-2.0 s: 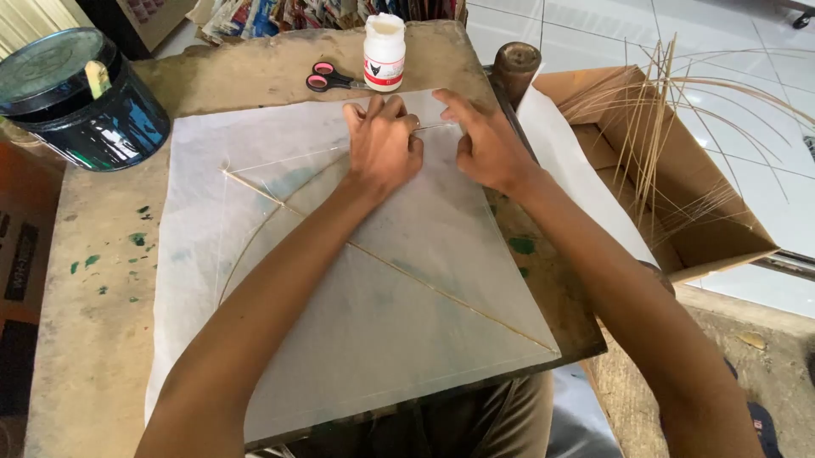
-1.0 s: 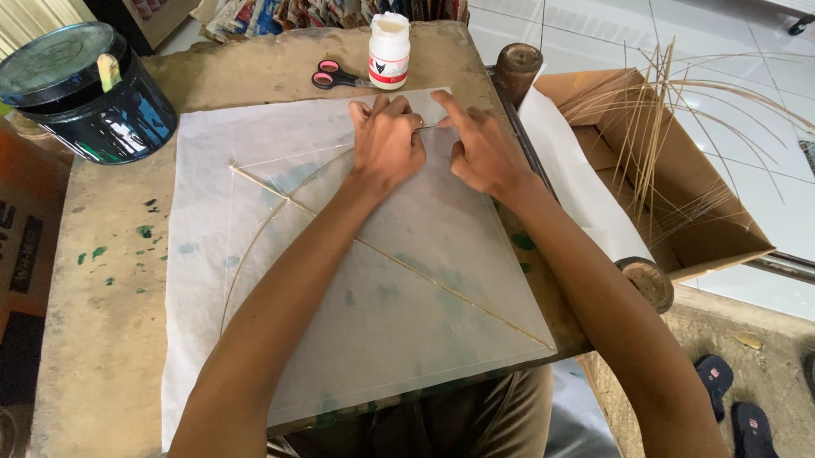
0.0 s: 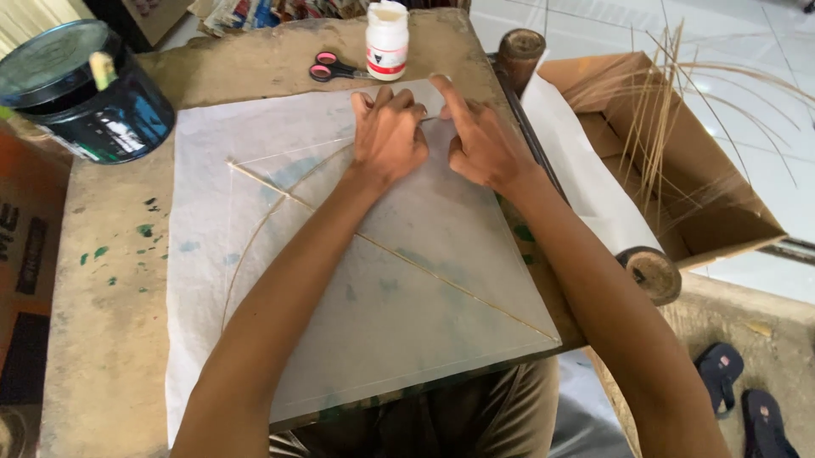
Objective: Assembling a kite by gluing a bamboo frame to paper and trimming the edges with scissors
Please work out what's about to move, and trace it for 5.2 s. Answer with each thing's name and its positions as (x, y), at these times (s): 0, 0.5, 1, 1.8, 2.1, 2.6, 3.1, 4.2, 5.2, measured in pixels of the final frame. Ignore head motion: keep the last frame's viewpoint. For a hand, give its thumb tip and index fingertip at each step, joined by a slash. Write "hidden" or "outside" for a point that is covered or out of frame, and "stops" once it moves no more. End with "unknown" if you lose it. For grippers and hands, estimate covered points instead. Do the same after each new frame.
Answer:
left hand: (409, 133)/(417, 126) (413, 133)/(428, 127) (413, 132)/(428, 129) (424, 126)/(430, 132) (422, 128)/(429, 132) (421, 129)/(430, 131) (418, 129)/(429, 132) (413, 134)/(427, 127) (413, 136)/(423, 130)
right hand: (467, 138)/(433, 80) (466, 139)/(445, 74) (476, 138)/(448, 76) (458, 145)/(438, 83) (455, 152)/(436, 79) (451, 154)/(440, 77) (449, 158)/(442, 76) (442, 157)/(441, 75) (442, 160)/(437, 78)

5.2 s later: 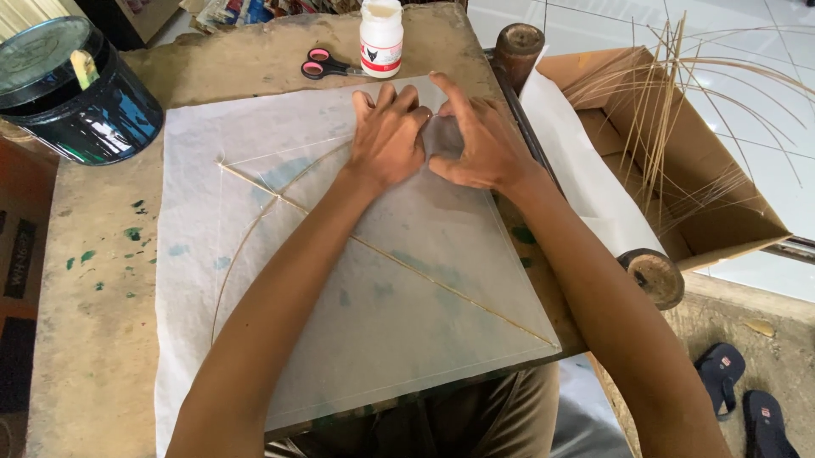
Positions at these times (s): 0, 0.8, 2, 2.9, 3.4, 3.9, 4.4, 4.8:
left hand: (409, 135)/(419, 129) (418, 138)/(422, 130) (419, 144)/(423, 129) (413, 133)/(424, 126) (408, 133)/(425, 121) (396, 141)/(422, 105) (397, 140)/(421, 103) (395, 141)/(417, 96)

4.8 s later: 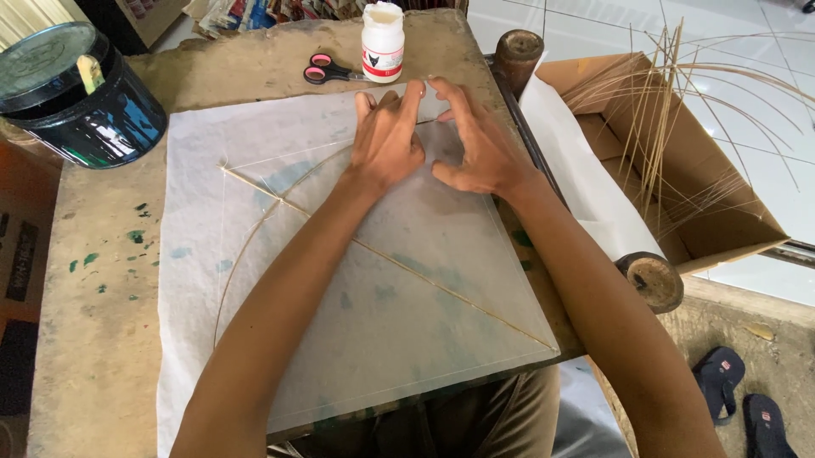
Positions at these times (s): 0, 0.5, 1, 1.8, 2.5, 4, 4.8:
left hand: (396, 145)/(418, 101) (397, 147)/(415, 100) (397, 147)/(414, 105) (408, 138)/(420, 131) (419, 142)/(423, 128) (396, 144)/(417, 112) (395, 142)/(417, 106)
right hand: (439, 166)/(431, 83) (433, 167)/(428, 80) (431, 161)/(433, 70) (439, 162)/(441, 70) (439, 159)/(442, 68) (445, 154)/(452, 63) (452, 155)/(455, 63)

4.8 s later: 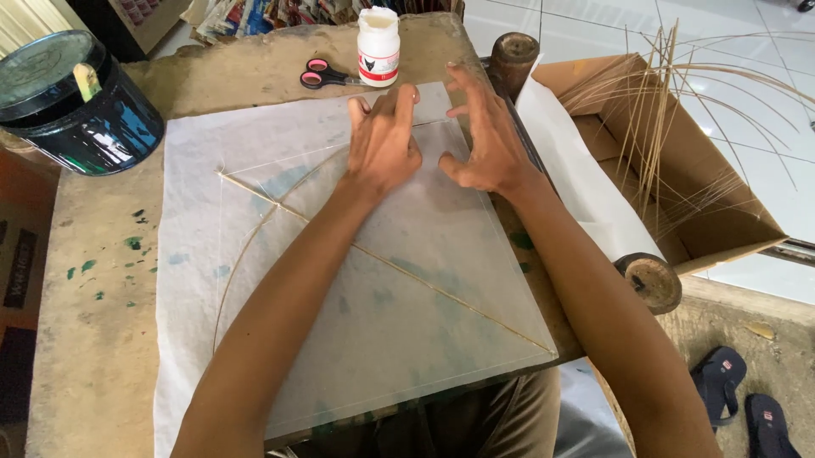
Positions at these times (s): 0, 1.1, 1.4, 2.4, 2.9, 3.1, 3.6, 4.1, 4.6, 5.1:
left hand: (391, 146)/(413, 110) (390, 153)/(411, 109) (390, 149)/(410, 106) (382, 139)/(398, 100) (377, 137)/(395, 98) (378, 134)/(399, 98) (384, 127)/(404, 98) (374, 133)/(396, 100) stops
right hand: (448, 159)/(449, 68) (435, 168)/(429, 82) (434, 162)/(427, 81) (428, 126)/(443, 62) (437, 129)/(431, 68) (438, 129)/(434, 68) (445, 152)/(424, 71) (446, 143)/(426, 68) (443, 145)/(427, 71) (445, 153)/(435, 76)

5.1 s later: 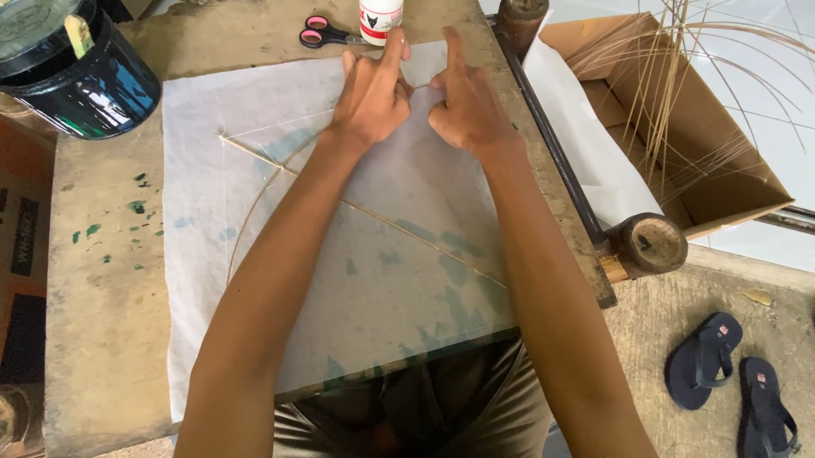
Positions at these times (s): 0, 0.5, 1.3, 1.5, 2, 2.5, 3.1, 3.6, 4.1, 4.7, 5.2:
left hand: (381, 94)/(404, 61) (381, 94)/(403, 60) (395, 86)/(407, 60) (394, 86)/(406, 61) (395, 87)/(406, 62) (397, 88)/(414, 61) (403, 91)/(420, 61) (402, 90)/(420, 60) (401, 91)/(417, 61) (402, 91)/(415, 62) (386, 98)/(410, 61)
right hand: (452, 112)/(443, 31) (455, 120)/(437, 33) (456, 124)/(438, 30) (457, 124)/(436, 29) (459, 124)/(440, 24) (457, 124)/(442, 22) (458, 123)/(445, 15) (460, 124)/(445, 18) (457, 125)/(440, 21) (456, 124)/(437, 21) (461, 129)/(435, 24)

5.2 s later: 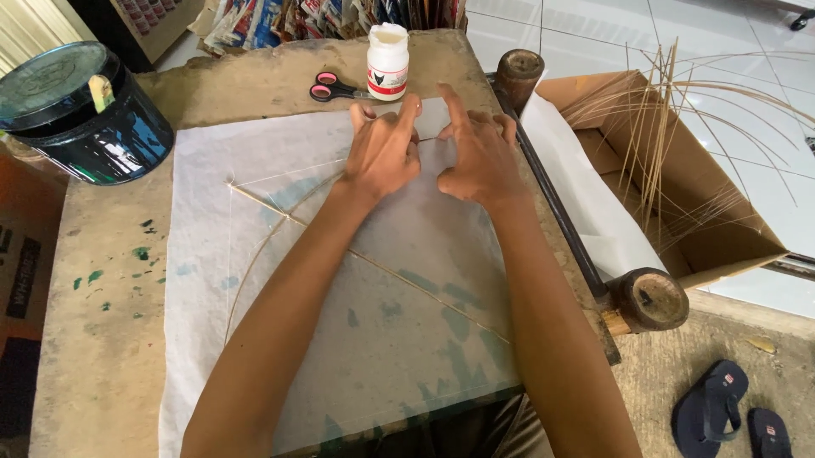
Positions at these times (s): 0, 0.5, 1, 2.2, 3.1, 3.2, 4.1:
left hand: (390, 152)/(414, 120) (389, 156)/(412, 118) (389, 159)/(413, 119) (397, 161)/(426, 120) (405, 150)/(429, 113) (407, 145)/(429, 109) (397, 152)/(420, 121)
right hand: (462, 184)/(438, 89) (465, 184)/(440, 89) (468, 183)/(453, 82) (476, 183)/(461, 78) (494, 139)/(491, 76) (488, 141)/(487, 79) (477, 148)/(443, 96)

